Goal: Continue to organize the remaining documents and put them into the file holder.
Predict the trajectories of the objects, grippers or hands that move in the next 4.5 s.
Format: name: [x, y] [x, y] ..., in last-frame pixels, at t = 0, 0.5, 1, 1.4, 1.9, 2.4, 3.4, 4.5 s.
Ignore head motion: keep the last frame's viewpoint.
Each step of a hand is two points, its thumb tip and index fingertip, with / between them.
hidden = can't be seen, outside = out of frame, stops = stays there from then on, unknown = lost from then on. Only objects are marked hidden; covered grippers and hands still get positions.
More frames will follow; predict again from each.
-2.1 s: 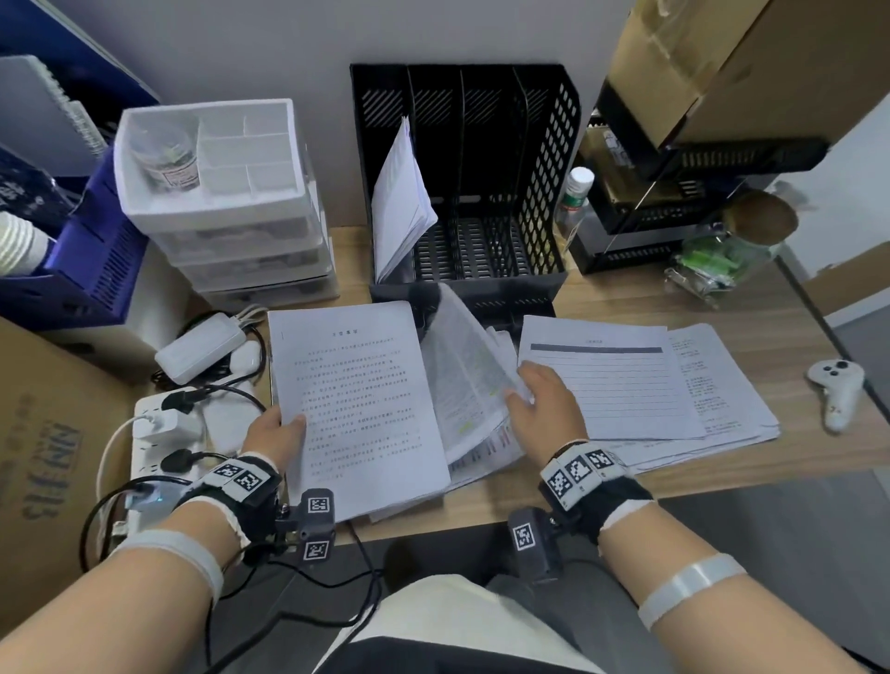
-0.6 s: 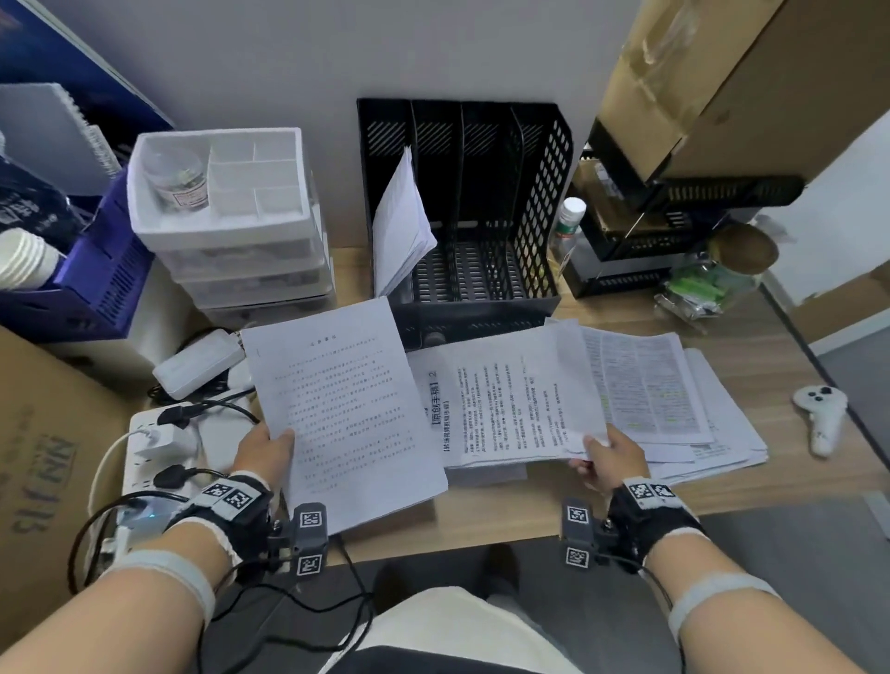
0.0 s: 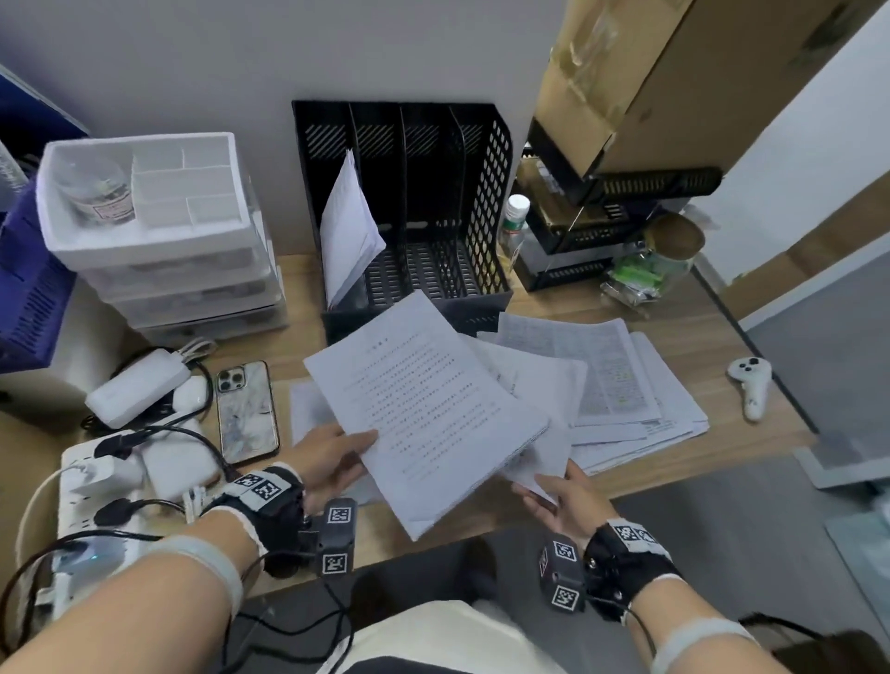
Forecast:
stack of Chinese text pages: [424, 410] [471, 433] [464, 418] [451, 332] [429, 349] [455, 234] [436, 180] [399, 177]
left hand: [373, 443]/[380, 436] [434, 468]/[437, 470] [405, 432]/[424, 398] [387, 342]/[378, 310] [380, 325]/[387, 319] [480, 290]/[476, 233] [400, 239]/[386, 227] [407, 228]/[386, 216]
right hand: [534, 481]/[532, 455] [518, 517]/[506, 485] [534, 438]/[558, 402] [498, 339]/[494, 324] [474, 374]/[514, 347] [479, 323]/[472, 270] [450, 223]/[450, 203] [413, 225]/[400, 210]

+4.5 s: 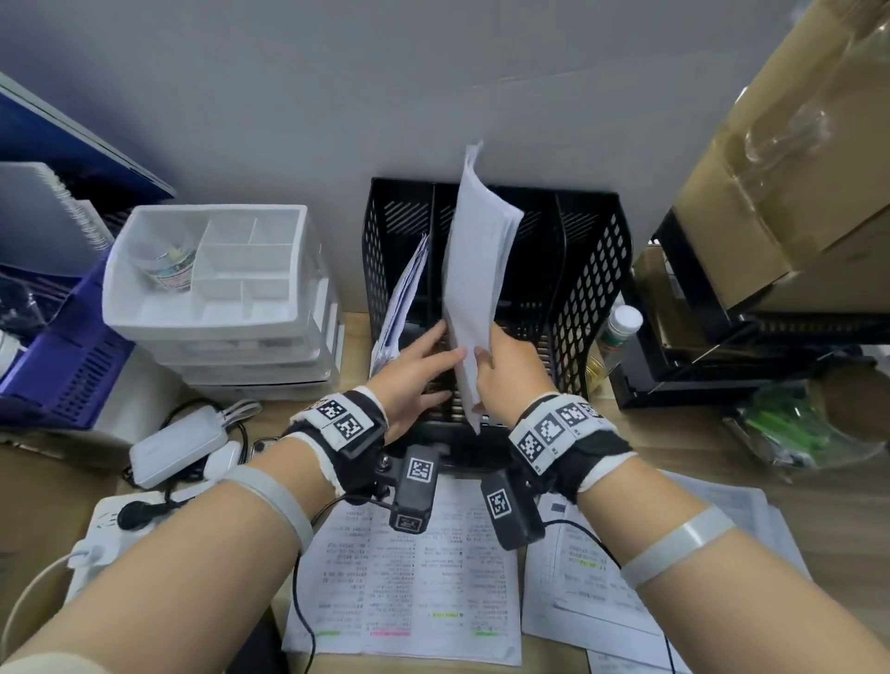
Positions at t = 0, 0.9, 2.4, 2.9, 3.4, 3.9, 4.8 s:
stack of Chinese text pages: [476, 278] [472, 349] stops
stack of pages with pink and green highlights: [414, 577] [414, 577] [714, 587] [658, 575] [572, 576] [583, 615] [641, 537]
left hand: [468, 351]/[452, 319] [341, 472]/[344, 476] [558, 538]/[520, 494] [578, 544]/[550, 525] [503, 549]/[482, 547] [496, 577]/[480, 552] [573, 481]/[561, 451]
right hand: [477, 349]/[466, 322] [496, 517]/[493, 504] [818, 641]/[809, 628] [765, 639]/[738, 579] [768, 647]/[785, 626] [690, 649]/[666, 629] [744, 543]/[736, 498]

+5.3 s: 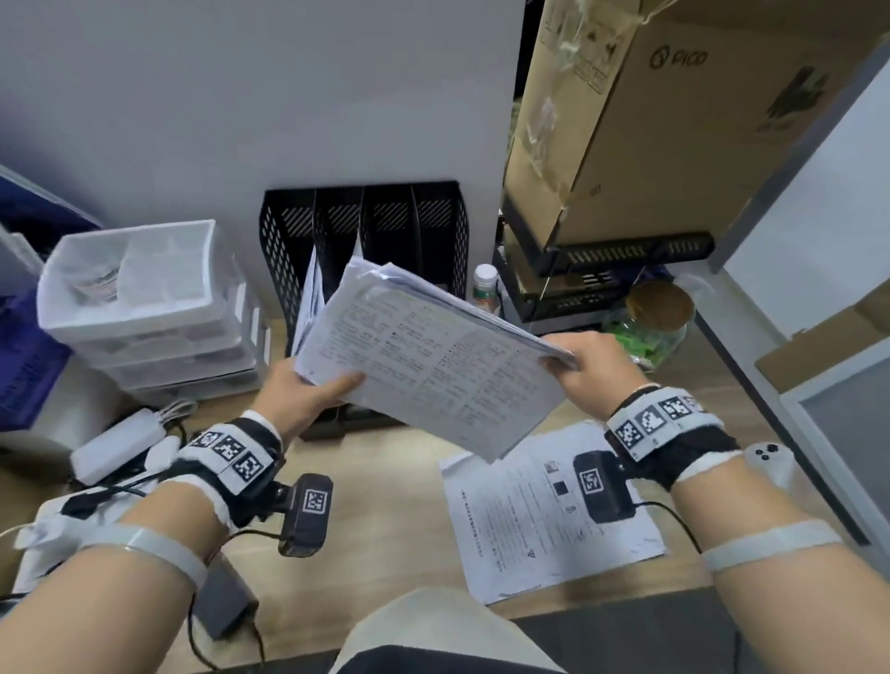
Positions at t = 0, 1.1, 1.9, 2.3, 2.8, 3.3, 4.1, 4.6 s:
stack of pages with pink and green highlights: [434, 359] [447, 441] [472, 330] [469, 289] [395, 255] [359, 228] [396, 271] [396, 271]
left hand: [359, 375]/[355, 356] [380, 448]/[379, 427] [386, 388]/[412, 376] [401, 400]/[422, 336] [404, 333]/[400, 281] [351, 230]/[350, 209] [469, 372]/[470, 365] [488, 485]/[484, 450]
right hand: [548, 362]/[540, 376] [521, 444]/[517, 428] [481, 344]/[482, 366] [472, 318]/[464, 309] [422, 284]/[398, 204] [377, 303]/[373, 257] [505, 441]/[504, 427] [569, 557]/[581, 547]

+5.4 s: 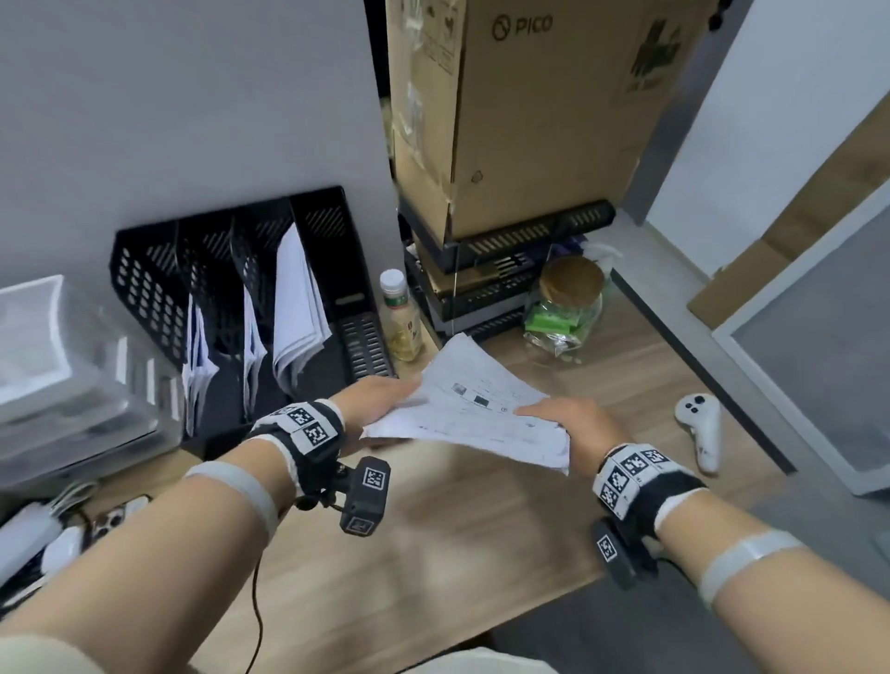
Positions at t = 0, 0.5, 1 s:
printed sheets with QR codes: [473, 410] [402, 292] [319, 289]
left hand: [425, 372]/[424, 404] [326, 346]/[290, 305] [305, 281]/[276, 262]
right hand: [536, 444]/[522, 436] [443, 310]/[449, 307] [347, 327]/[339, 305]

